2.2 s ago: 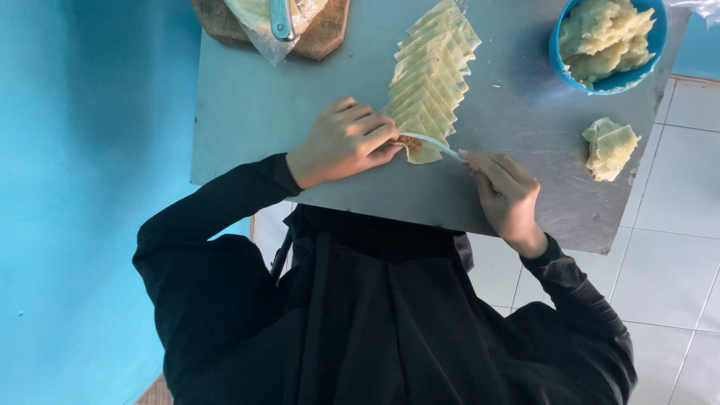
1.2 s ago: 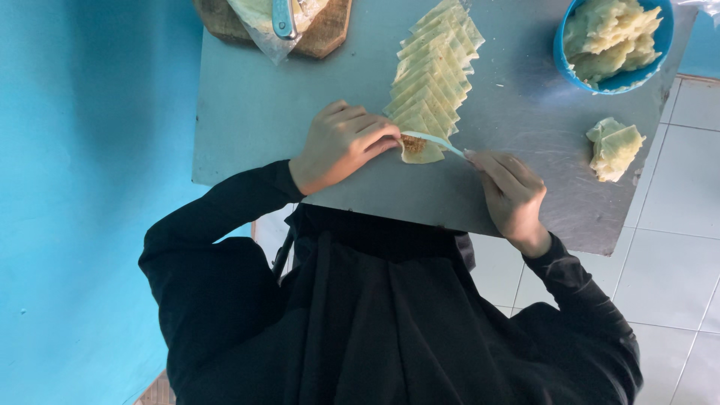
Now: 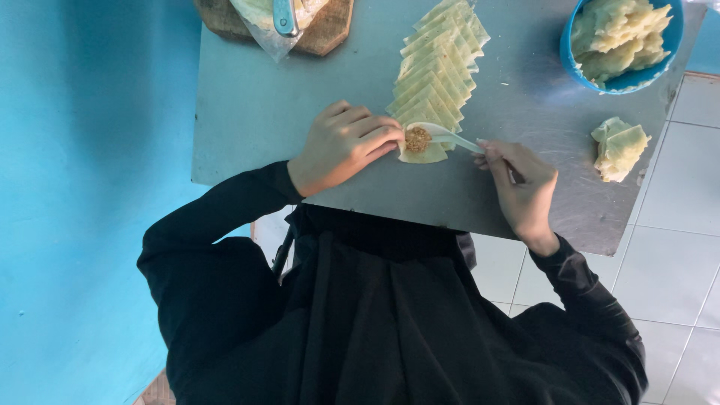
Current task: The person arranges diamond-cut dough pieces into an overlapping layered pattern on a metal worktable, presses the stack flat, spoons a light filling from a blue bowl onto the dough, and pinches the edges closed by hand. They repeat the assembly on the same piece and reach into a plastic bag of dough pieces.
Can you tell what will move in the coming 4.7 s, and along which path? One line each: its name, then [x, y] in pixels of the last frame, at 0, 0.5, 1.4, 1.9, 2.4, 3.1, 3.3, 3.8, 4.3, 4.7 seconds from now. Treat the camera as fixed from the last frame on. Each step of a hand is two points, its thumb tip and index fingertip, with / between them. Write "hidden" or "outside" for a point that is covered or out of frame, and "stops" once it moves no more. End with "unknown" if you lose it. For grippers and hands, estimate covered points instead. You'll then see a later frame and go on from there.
small pale plastic spoon: [443, 136] outside hidden hidden hidden hidden hidden hidden hidden hidden
thin yellow dough wrapper: [422, 150] [419, 140] [406, 110] [410, 102] [401, 94] [402, 93] [407, 93] [406, 102] [414, 98] [420, 91]
left hand: [394, 146]/[397, 135] [395, 141]/[407, 121] [373, 114]/[390, 102] [375, 108]/[396, 99] [372, 107]/[387, 96] [370, 99]/[395, 86] [373, 100]/[393, 88] [384, 123]/[391, 94] [398, 105]/[393, 95] [402, 92]/[400, 77]
right hand: [490, 153]/[484, 144] outside [442, 127]/[433, 110] [445, 114]/[431, 97] [413, 101]/[408, 81] [425, 111]/[405, 87] [429, 112]/[413, 92] [423, 119]/[418, 103] [428, 110]/[429, 96] [437, 103]/[435, 91]

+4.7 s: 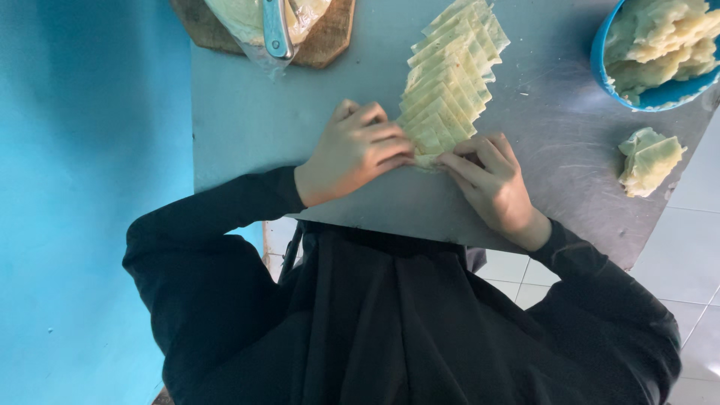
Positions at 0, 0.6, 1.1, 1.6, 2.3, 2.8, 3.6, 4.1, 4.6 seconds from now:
thin yellow dough wrapper: [426, 160] [426, 153] [428, 153] [425, 142] [425, 133] [435, 135] [429, 123] [437, 116] [440, 109]
left hand: [408, 163]/[406, 149] [413, 160]/[402, 145] [414, 155]/[404, 138] [408, 146]/[405, 131] [418, 140]/[404, 126] [413, 143]/[418, 124] [423, 135]/[420, 108] [427, 130]/[430, 109] [427, 125]/[433, 95]
right hand: [445, 167]/[442, 158] [441, 163]/[447, 153] [443, 160]/[455, 150] [441, 154]/[448, 141] [449, 143]/[449, 128] [449, 143]/[442, 128] [437, 134]/[443, 116] [444, 127]/[452, 108] [446, 122]/[450, 102]

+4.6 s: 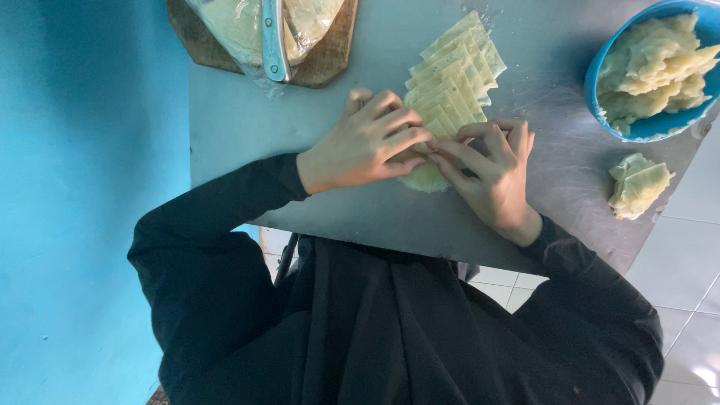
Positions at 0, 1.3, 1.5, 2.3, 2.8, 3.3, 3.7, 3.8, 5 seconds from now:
thin yellow dough wrapper: [428, 149] [422, 130] [432, 136] outside hidden hidden hidden hidden hidden
thin yellow dough wrapper: [426, 180] [426, 180] [426, 180] [397, 204] [393, 200] stops
left hand: [415, 162]/[421, 137] [377, 183]/[375, 176] [368, 196]/[375, 186] [352, 223]/[361, 219] [330, 211]/[357, 212] [326, 208]/[351, 208] [333, 208]/[351, 207] [333, 209]/[352, 207] [345, 211]/[356, 205]
right hand: [433, 158]/[437, 143] [433, 147]/[436, 129] [440, 150]/[447, 131] outside outside outside [458, 9]/outside outside outside

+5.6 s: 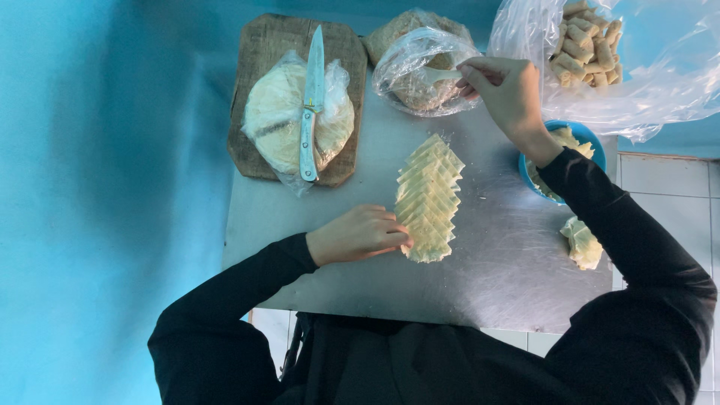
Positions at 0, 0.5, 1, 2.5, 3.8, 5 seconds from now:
small pale plastic spoon: [444, 75] [459, 68] [469, 201] [450, 256] [460, 256] hidden
thin yellow dough wrapper: [422, 247] [424, 248] [440, 255] [445, 266] [437, 262] [439, 244]
left hand: [397, 250]/[406, 242] [398, 251]/[404, 245] [407, 251]/[413, 247] [424, 258]/[415, 251] [418, 261]/[412, 247] [413, 241]/[428, 236]
right hand: [468, 70]/[459, 65] [498, 62]/[488, 62] [515, 201]/[504, 197] [490, 278]/[488, 273] [499, 268]/[493, 258] [468, 246]/[462, 234]

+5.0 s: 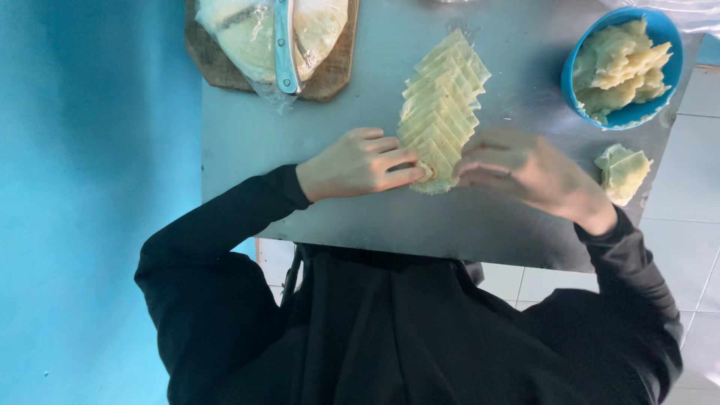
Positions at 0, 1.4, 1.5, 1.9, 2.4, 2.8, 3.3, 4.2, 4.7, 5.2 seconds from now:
thin yellow dough wrapper: [432, 179] [425, 176] [425, 176] [423, 175] [428, 176] [431, 175] [436, 164] [435, 158] stops
left hand: [401, 175]/[420, 170] [405, 187]/[408, 164] [405, 187]/[409, 163] [407, 188]/[408, 163] [410, 186]/[411, 166] [407, 191]/[408, 169] [419, 173]/[415, 160] [409, 159]/[416, 156] [422, 164]/[418, 152] [420, 155]/[409, 145]
right hand: [467, 184]/[460, 169] [449, 184]/[435, 166] [449, 188]/[434, 169] [454, 190]/[432, 168] [457, 188]/[433, 171] [458, 191]/[439, 179] [447, 171]/[453, 160] [450, 171]/[450, 160] [451, 166]/[454, 157] [449, 159]/[458, 151]

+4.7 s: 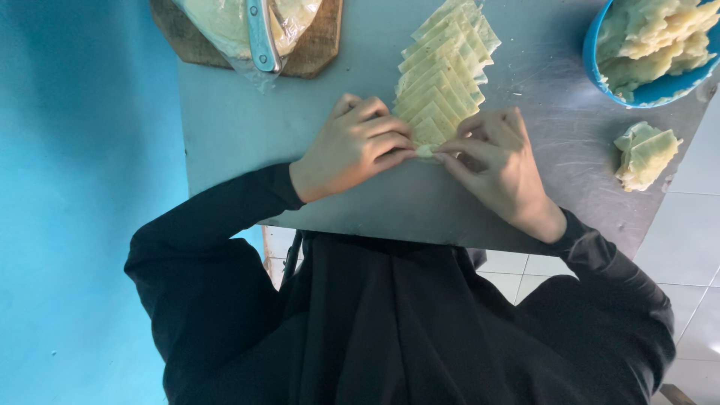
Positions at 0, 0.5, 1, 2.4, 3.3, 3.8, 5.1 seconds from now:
thin yellow dough wrapper: [425, 151] [424, 145] [421, 142] [422, 125] [427, 119] [426, 114] [416, 99]
left hand: [409, 158]/[405, 144] [408, 147]/[395, 135] [403, 145]/[396, 131] [409, 132]/[413, 117] [415, 132]/[414, 110] [418, 125]/[419, 103] [397, 130]/[403, 105]
right hand: [443, 159]/[446, 149] [442, 150]/[452, 141] [443, 150]/[446, 137] [433, 133]/[436, 117] [441, 127]/[438, 115] [437, 123]/[439, 108] [437, 119]/[424, 98]

